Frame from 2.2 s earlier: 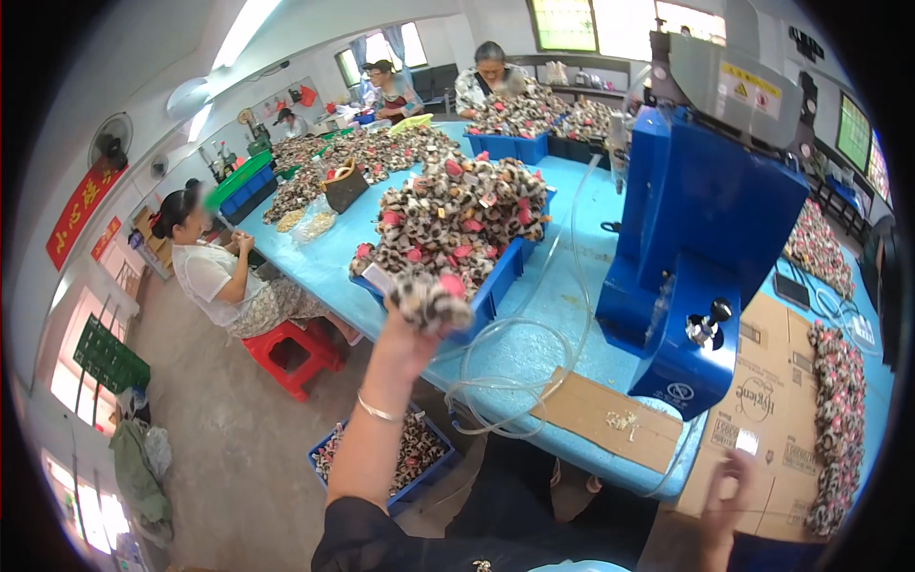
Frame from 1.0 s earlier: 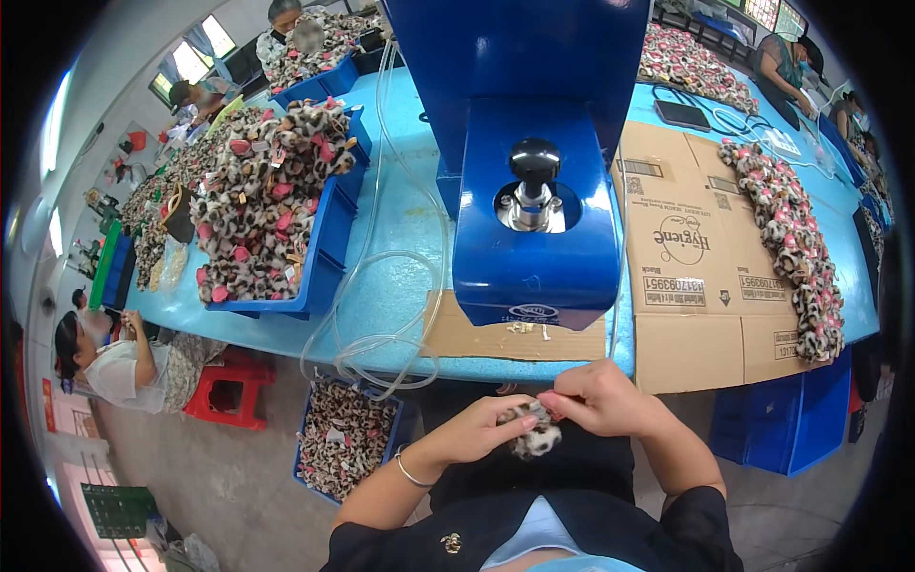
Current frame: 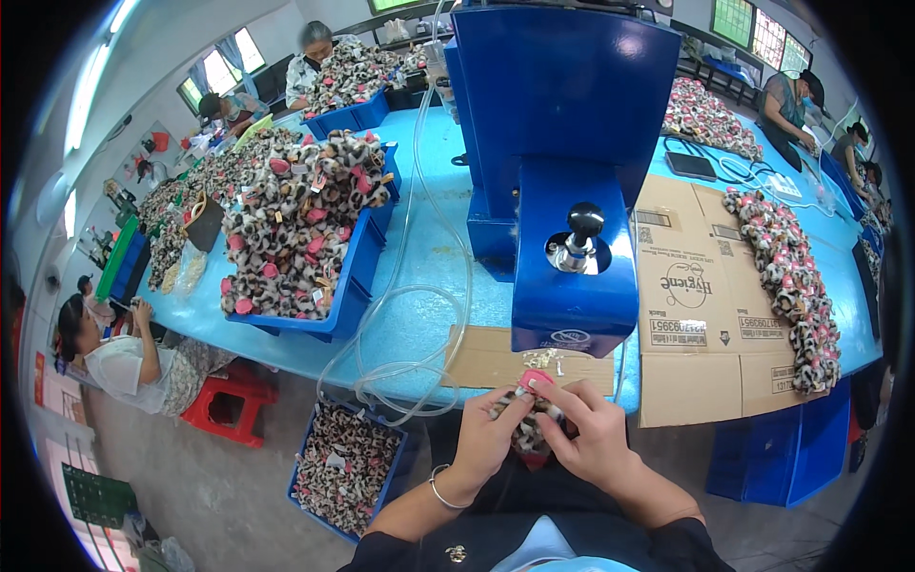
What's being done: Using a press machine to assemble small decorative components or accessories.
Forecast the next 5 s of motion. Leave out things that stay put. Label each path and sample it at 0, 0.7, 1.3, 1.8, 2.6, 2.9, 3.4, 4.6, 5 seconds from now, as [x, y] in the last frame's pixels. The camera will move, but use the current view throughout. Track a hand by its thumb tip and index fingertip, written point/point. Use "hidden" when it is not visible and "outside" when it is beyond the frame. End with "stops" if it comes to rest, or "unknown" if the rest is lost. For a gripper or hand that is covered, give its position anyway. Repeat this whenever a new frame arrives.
leopard-print plush toy with pink piece: [535, 410] [541, 382] [544, 382] [548, 382] [550, 376] [542, 373] [538, 379] [792, 320] [783, 318]
left hand: [528, 397]/[540, 390] [529, 351]/[542, 351] [535, 349]/[543, 345] [538, 351]/[548, 350] [545, 338]/[554, 336] [538, 334]/[551, 335] [523, 348]/[532, 343] [615, 415]/[621, 398] [554, 405]/[562, 402]
right hand: [541, 419]/[544, 383] [554, 388]/[559, 359] [562, 384]/[564, 355] [561, 387]/[568, 361] [563, 380]/[572, 357] [558, 375]/[565, 354] [552, 381]/[556, 359] [797, 331]/[806, 315] [785, 335]/[795, 321]

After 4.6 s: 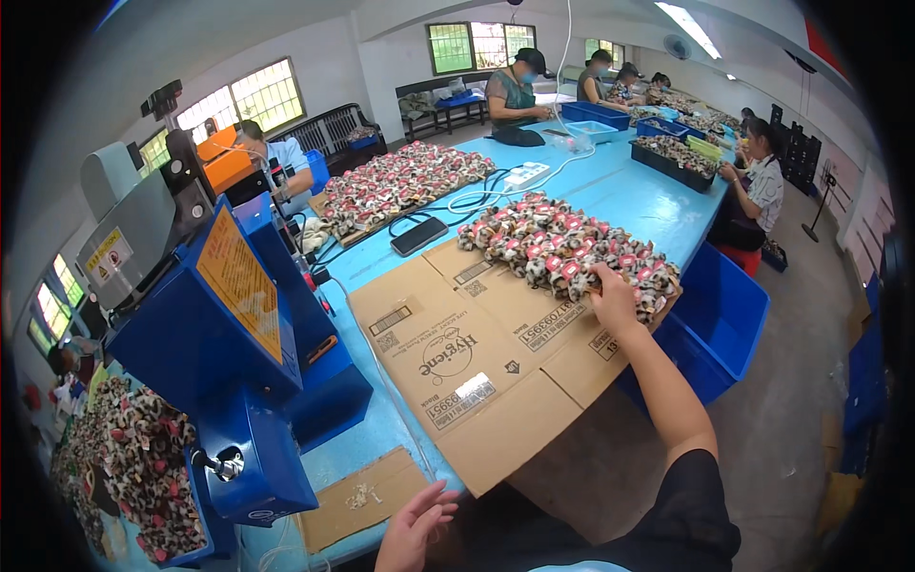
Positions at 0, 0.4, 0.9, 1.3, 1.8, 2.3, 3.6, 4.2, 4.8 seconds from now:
leopard-print plush toy with pink piece and tags: hidden hidden hidden hidden [180, 529] [317, 571] outside [398, 553] [356, 523]
left hand: [440, 507]/[444, 487] [390, 526]/[401, 518] [321, 543]/[329, 531] [188, 522]/[182, 520] [177, 524]/[177, 525] [295, 564]/[305, 553] outside/[438, 554] [389, 542]/[403, 533] [337, 510]/[349, 506]
right hand: [597, 289]/[594, 270] [592, 298]/[592, 280] [595, 297]/[592, 277] [603, 297]/[595, 273] [577, 358]/[574, 335] [340, 559]/[327, 548] [413, 568]/[429, 559] [385, 535]/[397, 526] [365, 525]/[347, 508]

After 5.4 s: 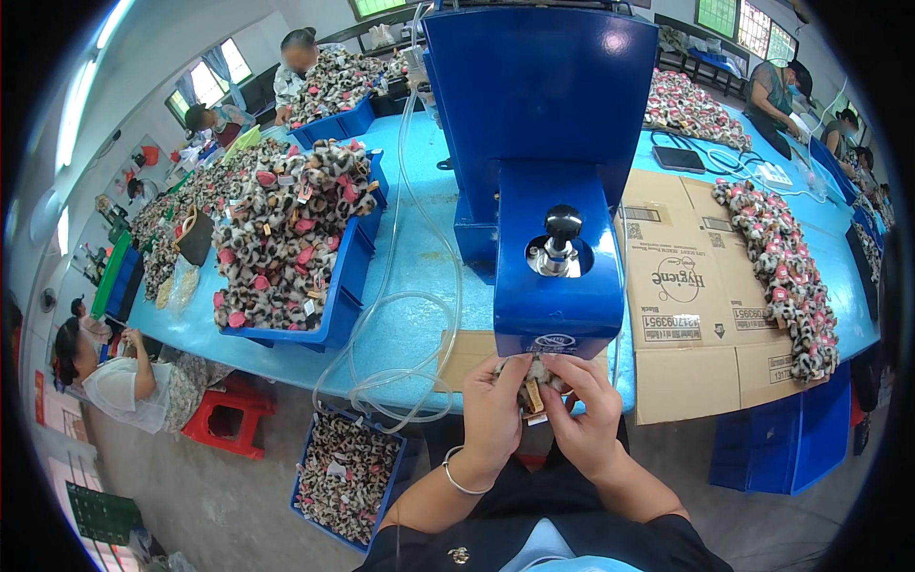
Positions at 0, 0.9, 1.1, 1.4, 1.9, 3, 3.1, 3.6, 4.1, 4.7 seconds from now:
leopard-print plush toy with pink piece and tags: [538, 385] [545, 384] [549, 383] [547, 380] [531, 383] [792, 339] [789, 333] [787, 337] [794, 322] [794, 322]
left hand: [523, 356]/[533, 357] [534, 355]/[545, 360] [540, 348]/[551, 354] [536, 340]/[547, 342] [513, 339]/[526, 336] [669, 425]/[666, 392] [664, 421]/[662, 390] [642, 415]/[645, 393] [632, 417]/[637, 405] [619, 412]/[626, 405]
right hand: [543, 387]/[549, 359] [555, 389]/[561, 363] [556, 388]/[564, 361] [551, 381]/[560, 359] [536, 379]/[543, 358] [787, 352]/[797, 346] [786, 345]/[797, 341] [779, 346]/[800, 340] [771, 320]/[773, 317] [779, 326]/[781, 325]

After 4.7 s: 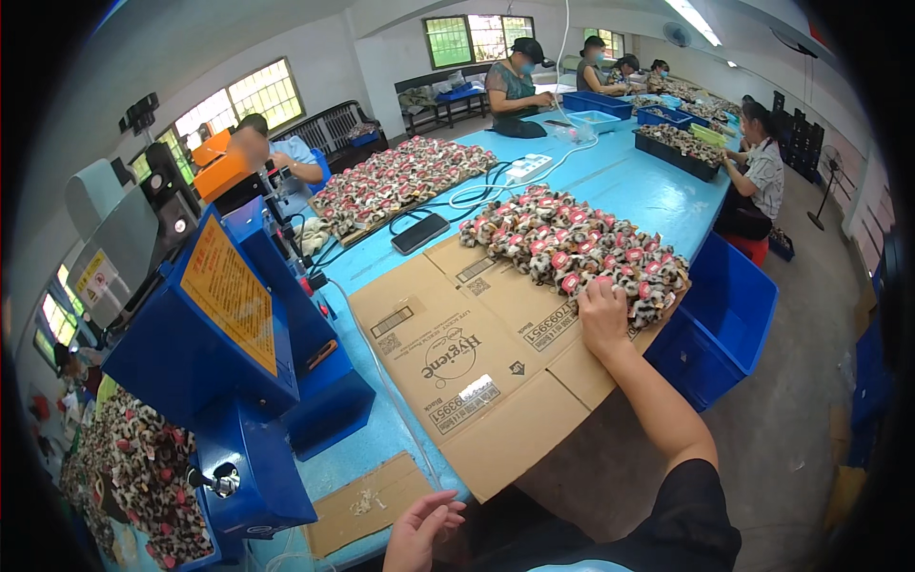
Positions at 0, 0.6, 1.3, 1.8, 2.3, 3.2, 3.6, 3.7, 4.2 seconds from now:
leopard-print plush toy with pink piece and brown tag: hidden hidden [135, 442] [304, 556] [378, 568] outside [382, 548] [364, 533] [357, 532]
left hand: [443, 510]/[453, 496] [183, 534]/[183, 529] [144, 445]/[142, 445] outside/[303, 555] outside/[367, 557] outside/[421, 560] [379, 542]/[386, 529] [364, 527]/[369, 516] [341, 522]/[347, 517]
right hand: [585, 306]/[586, 303] [514, 445]/[502, 438] [422, 544]/[409, 543] [360, 558]/[360, 561] [386, 561]/[393, 566] [401, 568]/[421, 561] [389, 532]/[393, 521] [384, 533]/[377, 517] [370, 529]/[350, 514]

